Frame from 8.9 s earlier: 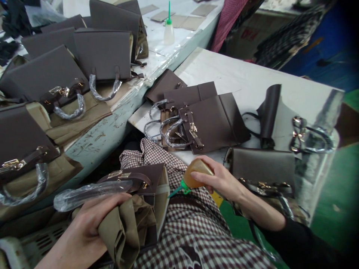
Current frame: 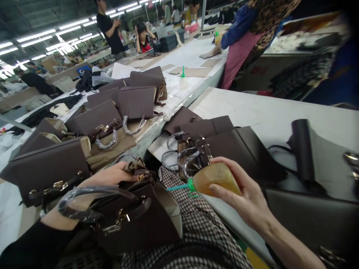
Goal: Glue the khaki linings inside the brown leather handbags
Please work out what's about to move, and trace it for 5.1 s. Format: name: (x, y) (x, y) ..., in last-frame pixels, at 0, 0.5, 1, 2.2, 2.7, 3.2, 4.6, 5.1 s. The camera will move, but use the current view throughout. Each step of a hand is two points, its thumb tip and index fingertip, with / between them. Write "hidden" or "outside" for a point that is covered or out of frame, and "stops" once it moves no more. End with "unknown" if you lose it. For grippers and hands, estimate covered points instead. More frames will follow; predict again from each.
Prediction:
amber glue bottle with green nozzle: (215, 181) (199, 171) (198, 178) (202, 193) (215, 181) (190, 166) (192, 175) (196, 177)
brown leather handbag with khaki lining: hidden hidden (143, 213) (145, 220) hidden hidden (136, 199) (138, 200)
right hand: (209, 184)/(213, 165) (194, 181)/(199, 160) (192, 186)/(194, 167) (199, 199)/(197, 184) (212, 184)/(215, 171) (185, 170)/(190, 156) (187, 178)/(190, 168) (191, 177)/(195, 170)

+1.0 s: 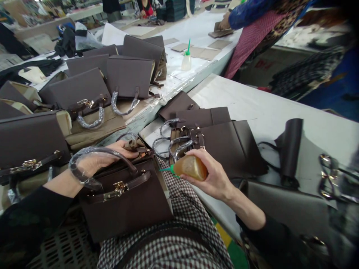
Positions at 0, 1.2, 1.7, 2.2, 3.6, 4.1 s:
amber glue bottle with green nozzle: (190, 167) (191, 181) (206, 171) (183, 154) (183, 164) (186, 165)
brown leather handbag with khaki lining: (127, 198) (128, 207) hidden hidden (121, 184) (122, 185)
left hand: (142, 155)/(144, 150) (143, 171)/(145, 173) unknown
right hand: (182, 175)/(187, 155) (187, 187)/(186, 172) (203, 174)/(207, 161) (176, 158)/(184, 144) (177, 166)/(181, 156) (182, 165)/(186, 158)

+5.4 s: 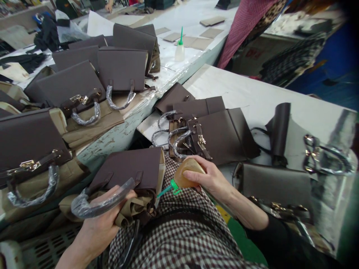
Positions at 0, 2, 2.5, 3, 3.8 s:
amber glue bottle with green nozzle: (188, 173) hidden hidden (229, 162) (269, 177)
brown leather handbag with khaki lining: (128, 178) hidden outside (87, 26) (87, 26)
brown leather handbag with khaki lining: (214, 137) (214, 137) (214, 137) (214, 137) (223, 140)

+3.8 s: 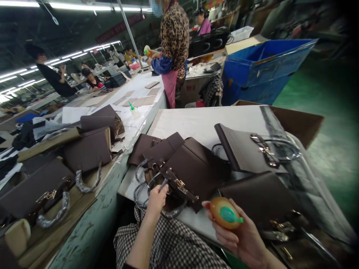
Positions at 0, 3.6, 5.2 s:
amber glue bottle with green nozzle: (225, 213) (105, 227) outside
right hand: (226, 202)/(209, 206) (116, 210)/(77, 251) (136, 241)/outside

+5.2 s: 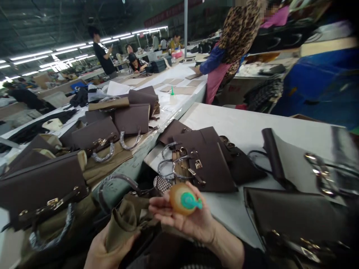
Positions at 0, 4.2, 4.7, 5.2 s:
amber glue bottle with green nozzle: (183, 199) (162, 204) (166, 206) (187, 182)
right hand: (186, 184)/(167, 201) (153, 211)/(161, 184) (162, 212)/(165, 187) (183, 185)/(185, 171)

